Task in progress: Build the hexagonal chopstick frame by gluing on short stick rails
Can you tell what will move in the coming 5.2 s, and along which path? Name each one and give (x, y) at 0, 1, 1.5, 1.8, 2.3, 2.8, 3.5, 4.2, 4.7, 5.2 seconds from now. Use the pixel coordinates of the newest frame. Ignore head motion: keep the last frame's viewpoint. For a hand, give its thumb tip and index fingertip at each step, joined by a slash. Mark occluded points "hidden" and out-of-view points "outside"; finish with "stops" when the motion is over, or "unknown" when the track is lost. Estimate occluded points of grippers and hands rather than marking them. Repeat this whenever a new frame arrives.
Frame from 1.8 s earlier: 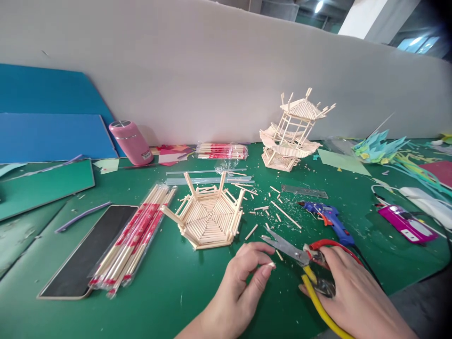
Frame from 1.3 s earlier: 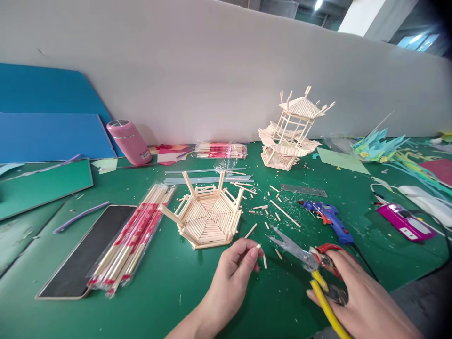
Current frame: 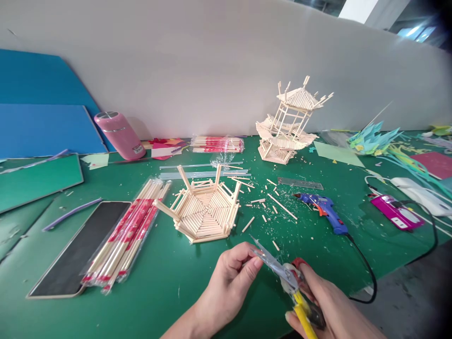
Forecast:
scissors with red and yellow handles: (294, 287) (306, 263) (321, 233) (318, 229) stops
short wooden stick: (257, 257) (264, 254) (267, 259) (278, 276) (228, 286) (220, 251) (218, 213) (224, 189) (228, 189) (219, 192)
hexagonal chopstick frame: (204, 211) (204, 211) (204, 211) (204, 211) (204, 211) (204, 211) (196, 220) (205, 206) (211, 205) (214, 199)
left hand: (264, 258)/(268, 270) (264, 254)/(270, 267) (271, 259)/(276, 264) (277, 276)/(283, 295) (231, 285)/(224, 311) (187, 250)/(190, 235) (184, 224)/(182, 240) (209, 220)/(197, 197) (215, 210)/(205, 192) (209, 196)/(211, 206)
right hand: (294, 311)/(289, 283) (301, 277)/(301, 251) (320, 246)/(325, 234) unknown

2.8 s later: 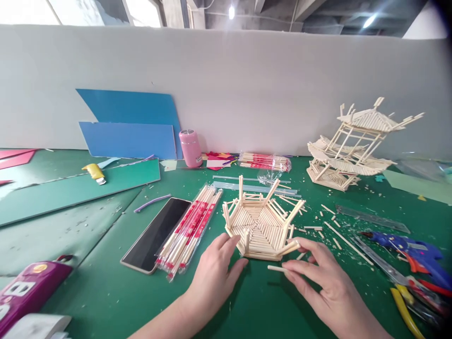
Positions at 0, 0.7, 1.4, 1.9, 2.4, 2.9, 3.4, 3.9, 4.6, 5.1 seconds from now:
short wooden stick: (278, 269) (289, 223) (297, 199) (306, 199) (288, 201) (290, 197) (291, 201) (291, 201) (297, 202) (297, 202)
hexagonal chopstick frame: (259, 226) (262, 226) (271, 214) (278, 214) (282, 208) (283, 201) (284, 204) stops
left hand: (243, 257)/(243, 243) (253, 226)/(250, 243) (277, 229)/(263, 204) (285, 220)/(273, 200) (281, 204)/(278, 215) (286, 190)/(285, 205) (288, 189)/(283, 209) (292, 193)/(285, 208) (297, 195)/(287, 209) (289, 195)/(282, 210)
right hand: (292, 273)/(284, 269) (293, 228)/(282, 232) (305, 204)/(291, 207) (329, 211)/(313, 201) (307, 203)/(296, 207) (309, 198)/(297, 207) (310, 201)/(298, 209) (307, 200)/(295, 208) (322, 194)/(311, 198) (313, 197)/(303, 203)

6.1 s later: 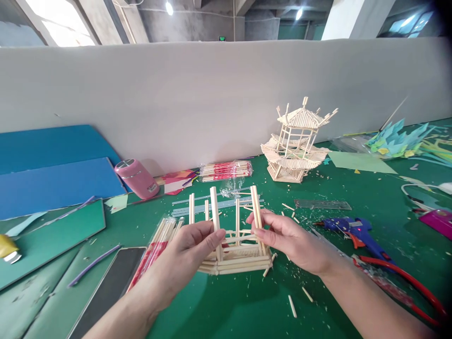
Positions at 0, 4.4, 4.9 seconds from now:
scissors with red and yellow handles: (360, 265) hidden (342, 303)
short wooden stick: (240, 237) (282, 262) (284, 268)
hexagonal chopstick frame: (231, 245) (210, 251) (210, 251)
left hand: (226, 229)/(223, 250) (287, 264)/(293, 274) (285, 276)/(295, 279)

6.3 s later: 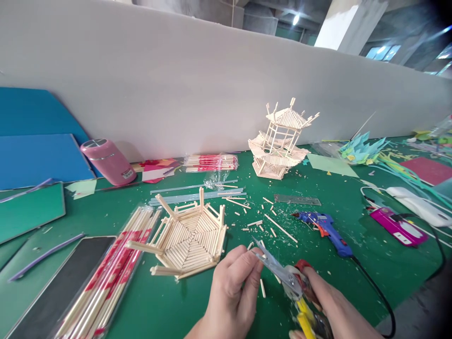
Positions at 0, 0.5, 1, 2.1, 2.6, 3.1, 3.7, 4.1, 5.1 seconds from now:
scissors with red and yellow handles: (298, 289) (301, 288) (304, 287) (300, 290) (300, 289) (300, 288) (319, 260) (316, 266) hidden
short wooden stick: (257, 254) (267, 267) (281, 278) (258, 254) (262, 261) (271, 271) (262, 256) (263, 256) (262, 261)
left hand: (257, 266)/(267, 281) (262, 281)/(273, 284) (274, 285)/(284, 286) (260, 265)/(270, 275) (260, 269)/(266, 285) (266, 272)/(274, 280) (264, 257)/(273, 260) (265, 257)/(277, 259) (266, 268)/(272, 288)

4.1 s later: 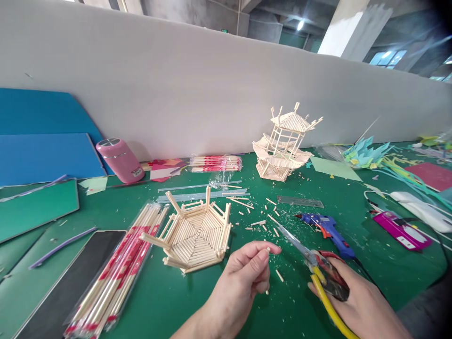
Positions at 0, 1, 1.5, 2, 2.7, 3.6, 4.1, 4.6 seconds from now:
scissors with red and yellow handles: (318, 265) hidden hidden hidden (304, 252) stops
short wooden stick: (268, 250) (266, 256) (271, 265) (283, 269) (276, 267) (262, 262) (256, 260) (263, 261)
left hand: (269, 251)/(280, 254) (270, 262)/(276, 281) (269, 268)/(273, 285) (278, 273)/(285, 286) (306, 304)/(286, 279) (283, 267)/(289, 278) (286, 269)/(275, 285) (288, 281)/(286, 285)

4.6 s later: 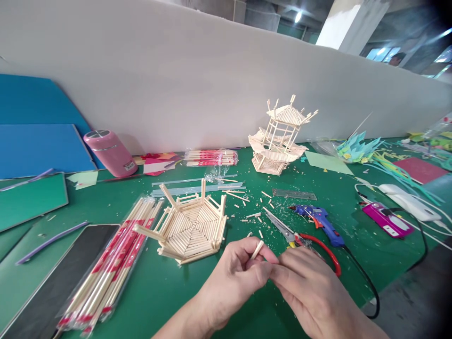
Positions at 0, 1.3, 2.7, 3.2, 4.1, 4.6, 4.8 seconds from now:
short wooden stick: (257, 250) (268, 274) (225, 280) (215, 248) (208, 216) (210, 209) (197, 222)
left hand: (281, 267)/(279, 270) (279, 271)/(295, 276) (187, 292)/(189, 288) (180, 262)/(190, 270) (174, 221)/(184, 239) (180, 226)/(189, 230) (181, 223)/(193, 221)
right hand: (278, 275)/(260, 273) (278, 267)/(268, 279) (236, 282)/(229, 284) (216, 263)/(208, 269) (212, 222)/(208, 222) (219, 215)/(213, 214) (214, 219)/(207, 226)

